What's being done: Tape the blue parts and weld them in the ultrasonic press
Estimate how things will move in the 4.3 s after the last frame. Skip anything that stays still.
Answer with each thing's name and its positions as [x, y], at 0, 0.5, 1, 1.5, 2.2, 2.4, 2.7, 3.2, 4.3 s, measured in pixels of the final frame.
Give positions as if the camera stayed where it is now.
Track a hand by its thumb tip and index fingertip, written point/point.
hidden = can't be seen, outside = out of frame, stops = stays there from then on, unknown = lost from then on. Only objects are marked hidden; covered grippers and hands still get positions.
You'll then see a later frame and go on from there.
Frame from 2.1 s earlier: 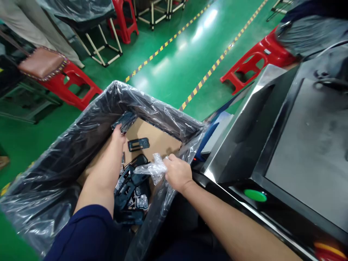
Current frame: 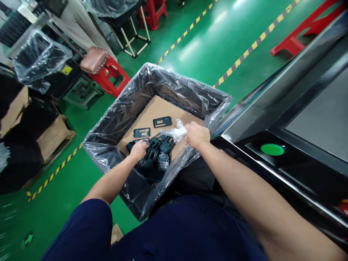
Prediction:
small clear plastic bag: [148, 149] [135, 151] [127, 146] [140, 148] [144, 154] [146, 157] [143, 152] [148, 158] [141, 162]
left hand: [148, 148]/[147, 149] [133, 147]/[133, 148] [124, 146]/[126, 147] [129, 150]/[131, 151] [137, 150]/[139, 152] [136, 150]/[138, 151] [138, 151]/[140, 152] [139, 154]/[141, 156] [131, 152]/[133, 153]

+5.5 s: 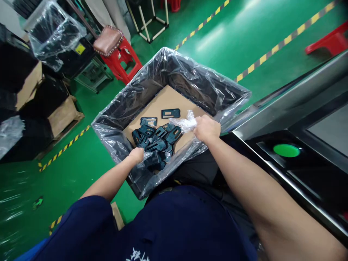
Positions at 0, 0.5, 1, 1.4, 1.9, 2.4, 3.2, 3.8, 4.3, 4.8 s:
crumpled clear plastic wad: [188, 123] [188, 123] [188, 123] [187, 122] [187, 123] [187, 123] [215, 179] [250, 248] [246, 241] [231, 207]
small clear plastic bag: [148, 156] [147, 160] [147, 156] [147, 143] [143, 147] [141, 146] hidden hidden hidden hidden
left hand: [143, 158]/[142, 154] [155, 156]/[153, 152] [148, 153]/[145, 153] [145, 137]/[142, 146] [139, 146]/[140, 146] [134, 141]/[138, 141] [203, 183]/[213, 181] [249, 251]/[250, 232] [274, 256]/[273, 258] [244, 214]/[241, 199]
right hand: [196, 127]/[196, 124] [197, 127]/[196, 124] [196, 127]/[196, 124] [196, 127]/[196, 124] [197, 126]/[196, 124] [196, 127]/[196, 124] [214, 183]/[206, 173] [245, 247]/[248, 230] [242, 238]/[243, 222] [250, 238]/[254, 204]

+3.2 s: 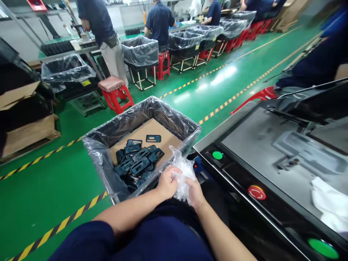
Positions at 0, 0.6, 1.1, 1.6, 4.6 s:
crumpled clear plastic wad: [183, 174] [204, 218] [204, 220] [194, 199] [182, 199]
left hand: [175, 180]/[181, 175] [204, 219]/[203, 206] [215, 215]/[219, 226] [203, 202]/[201, 194] [190, 202]/[187, 194]
right hand: [181, 174]/[177, 171] [201, 217]/[203, 206] [202, 220]/[202, 208] [205, 215]/[207, 193] [198, 201]/[200, 203]

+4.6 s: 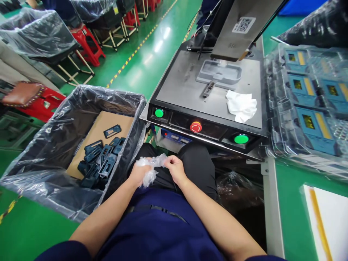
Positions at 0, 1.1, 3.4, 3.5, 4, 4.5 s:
crumpled clear plastic wad: [149, 169] [152, 170] [164, 182] [163, 177] [160, 162] [159, 173]
left hand: [154, 167]/[153, 162] [145, 172]/[153, 165] [169, 186]/[174, 174] [169, 179]/[172, 171] [163, 168]/[161, 162] [164, 172]/[166, 166]

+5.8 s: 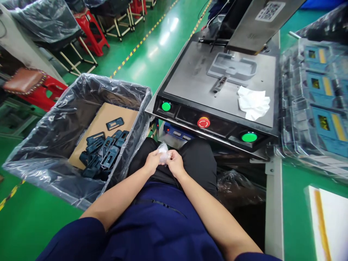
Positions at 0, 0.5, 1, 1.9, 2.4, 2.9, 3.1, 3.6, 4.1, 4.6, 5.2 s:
dark blue phone case shell: hidden hidden hidden hidden hidden hidden hidden [114, 151] [114, 150] [107, 158] [107, 160]

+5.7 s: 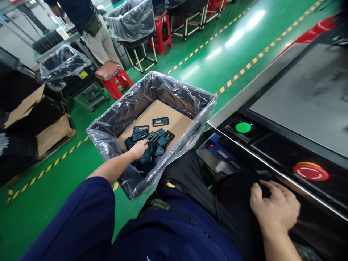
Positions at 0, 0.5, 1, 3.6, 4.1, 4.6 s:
dark blue phone case shell: [147, 152] [149, 146] hidden hidden hidden [174, 136]
left hand: [145, 151]/[148, 149] [153, 150]/[142, 148] unknown
right hand: [257, 183]/[261, 181] [259, 184]/[261, 180] [259, 183]/[261, 180] [267, 187]/[271, 185] [277, 193]/[283, 192] [274, 190]/[281, 189]

